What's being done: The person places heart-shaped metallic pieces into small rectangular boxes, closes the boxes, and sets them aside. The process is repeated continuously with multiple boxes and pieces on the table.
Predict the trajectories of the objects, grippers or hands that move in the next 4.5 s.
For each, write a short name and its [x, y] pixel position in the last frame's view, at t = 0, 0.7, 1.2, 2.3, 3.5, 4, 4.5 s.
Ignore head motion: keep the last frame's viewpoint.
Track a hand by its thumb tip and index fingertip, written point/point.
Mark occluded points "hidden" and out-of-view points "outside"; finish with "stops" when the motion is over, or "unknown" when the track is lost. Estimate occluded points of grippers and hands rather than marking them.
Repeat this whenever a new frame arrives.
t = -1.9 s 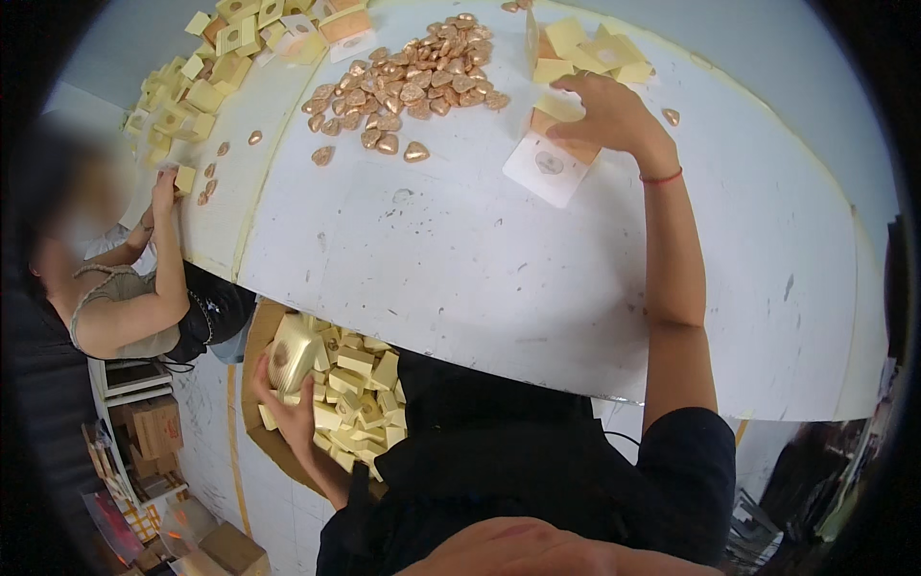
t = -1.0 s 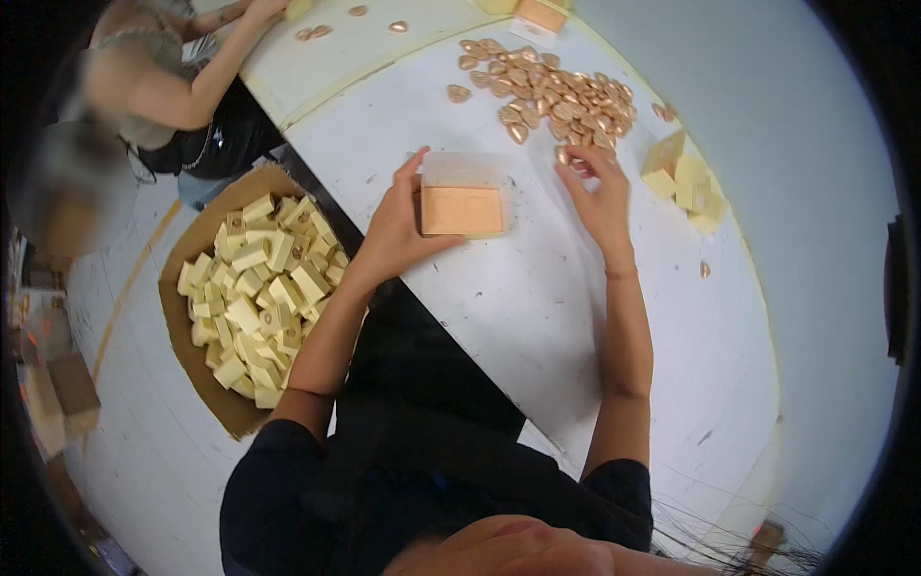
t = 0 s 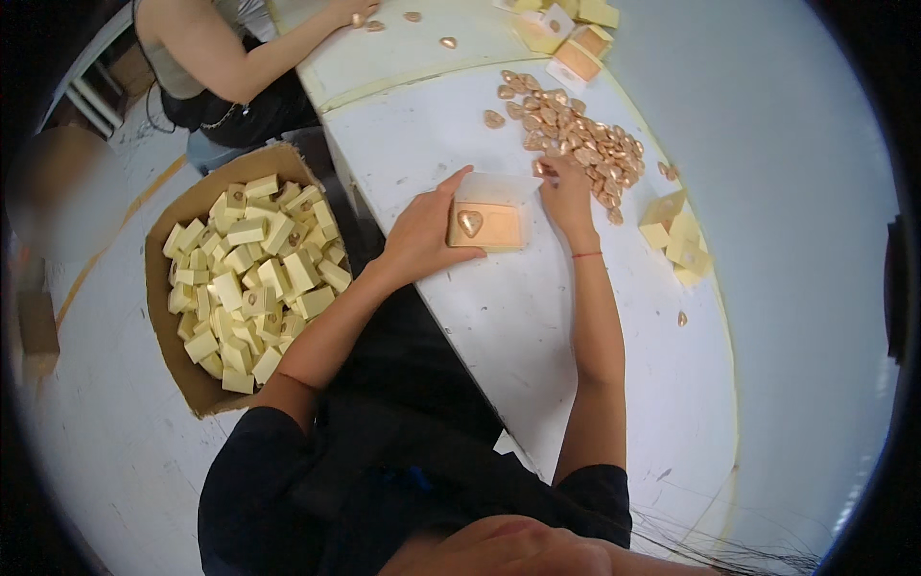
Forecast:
yellow striped gift box: [485, 223] [481, 224] [483, 227] [484, 251] [484, 249] [484, 246] [400, 241]
rose-gold foil heart: [541, 168] [497, 220] [497, 228] [499, 253] hidden hidden hidden
left hand: [479, 255]/[466, 166] [478, 256]/[464, 166] [473, 261]/[463, 165] [466, 232]/[483, 222] [460, 261]/[477, 245] [440, 266]/[459, 255] [380, 263]/[381, 213]
right hand: [537, 172]/[540, 162] [502, 233]/[501, 214] [537, 221]/[529, 202] [515, 259]/[518, 210] [501, 265]/[507, 235] [509, 279]/[500, 263] [669, 275]/[670, 271]

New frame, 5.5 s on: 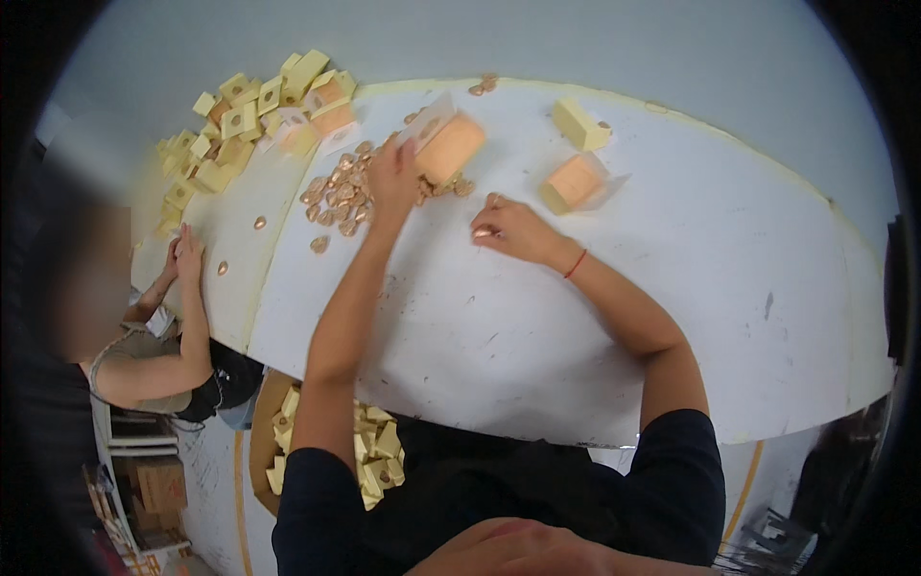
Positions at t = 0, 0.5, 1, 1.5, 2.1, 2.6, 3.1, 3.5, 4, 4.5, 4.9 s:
yellow striped gift box: [449, 147] [380, 311] [385, 309] [387, 306] [397, 298] [395, 298] [395, 297] [397, 298] [404, 307] [405, 326] [406, 330]
rose-gold foil heart: [482, 232] [376, 309] [379, 314] [381, 316] [384, 308] [381, 308] [385, 307] [386, 306] [390, 314] hidden hidden
rose-gold foil heart: hidden [455, 192] [455, 192] [455, 192] [448, 190] [443, 188] [404, 290] [405, 286] [412, 298] hidden hidden
left hand: [411, 143]/[411, 144] [355, 310]/[365, 292] [356, 307]/[366, 310] [359, 306]/[367, 308] [375, 308]/[363, 293] [407, 325]/[350, 272] [414, 321]/[354, 265] [411, 321]/[355, 264] [367, 331]/[343, 291] [391, 328]/[399, 307] [399, 351]/[400, 324]
right hand: [480, 241]/[484, 236] [385, 313]/[379, 301] [398, 310]/[386, 310] [396, 313]/[386, 310] [462, 196]/[458, 184] [453, 190]/[451, 184] [414, 295]/[413, 271] [412, 286]/[419, 273] [438, 271]/[420, 246] [424, 341]/[394, 318] [427, 339]/[399, 323]

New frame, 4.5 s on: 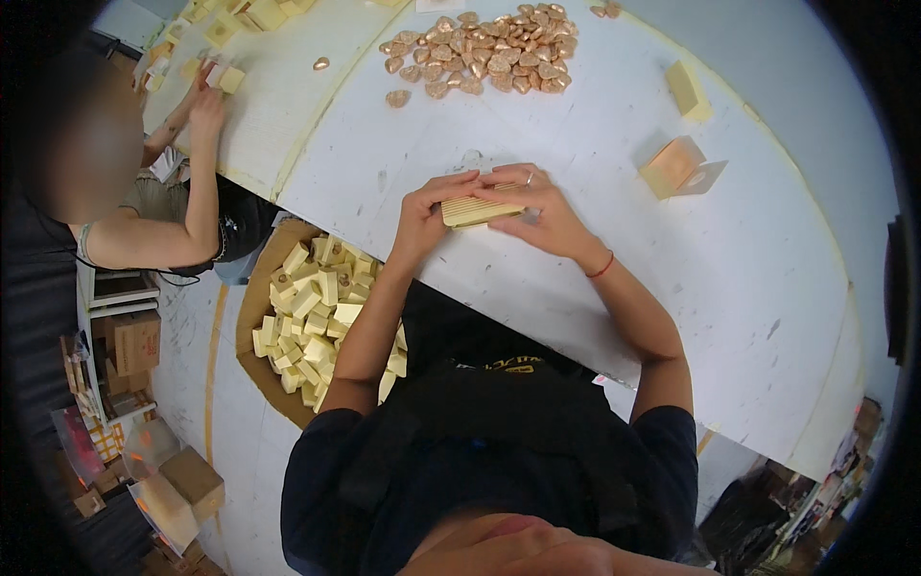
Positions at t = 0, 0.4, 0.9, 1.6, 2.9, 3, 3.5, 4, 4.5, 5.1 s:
yellow striped gift box: [673, 167] [673, 167] [673, 167] [673, 167] [487, 197] stops
rose-gold foil heart: hidden hidden hidden hidden [490, 194] [470, 208] [461, 202] stops
rose-gold foil heart: hidden hidden hidden hidden hidden hidden hidden [566, 80] [502, 191] [485, 188]
left hand: [457, 203]/[477, 184] [464, 229]/[478, 202] [473, 236]/[481, 225] [474, 233]/[472, 202] [466, 228]/[423, 168] stops
right hand: [496, 227]/[478, 194] [498, 225]/[480, 202] [524, 229]/[503, 211] [579, 184]/[585, 174] [509, 178]/[507, 164] [490, 197]/[488, 184] [497, 196]/[479, 187] [563, 96]/[566, 82] [510, 198]/[508, 185] [490, 206]/[482, 187]

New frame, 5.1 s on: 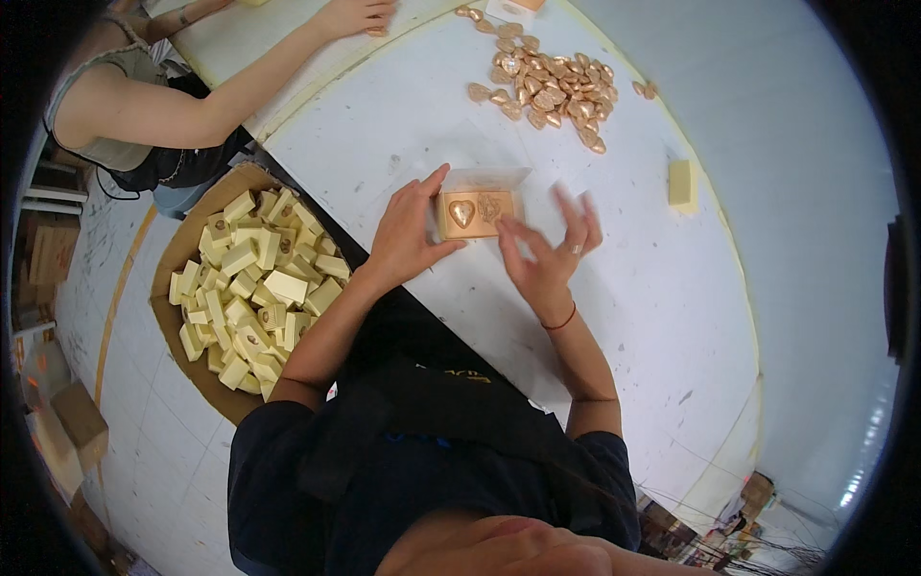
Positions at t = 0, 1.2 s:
right hand: [499, 232]/[504, 214] [495, 225]/[486, 208]

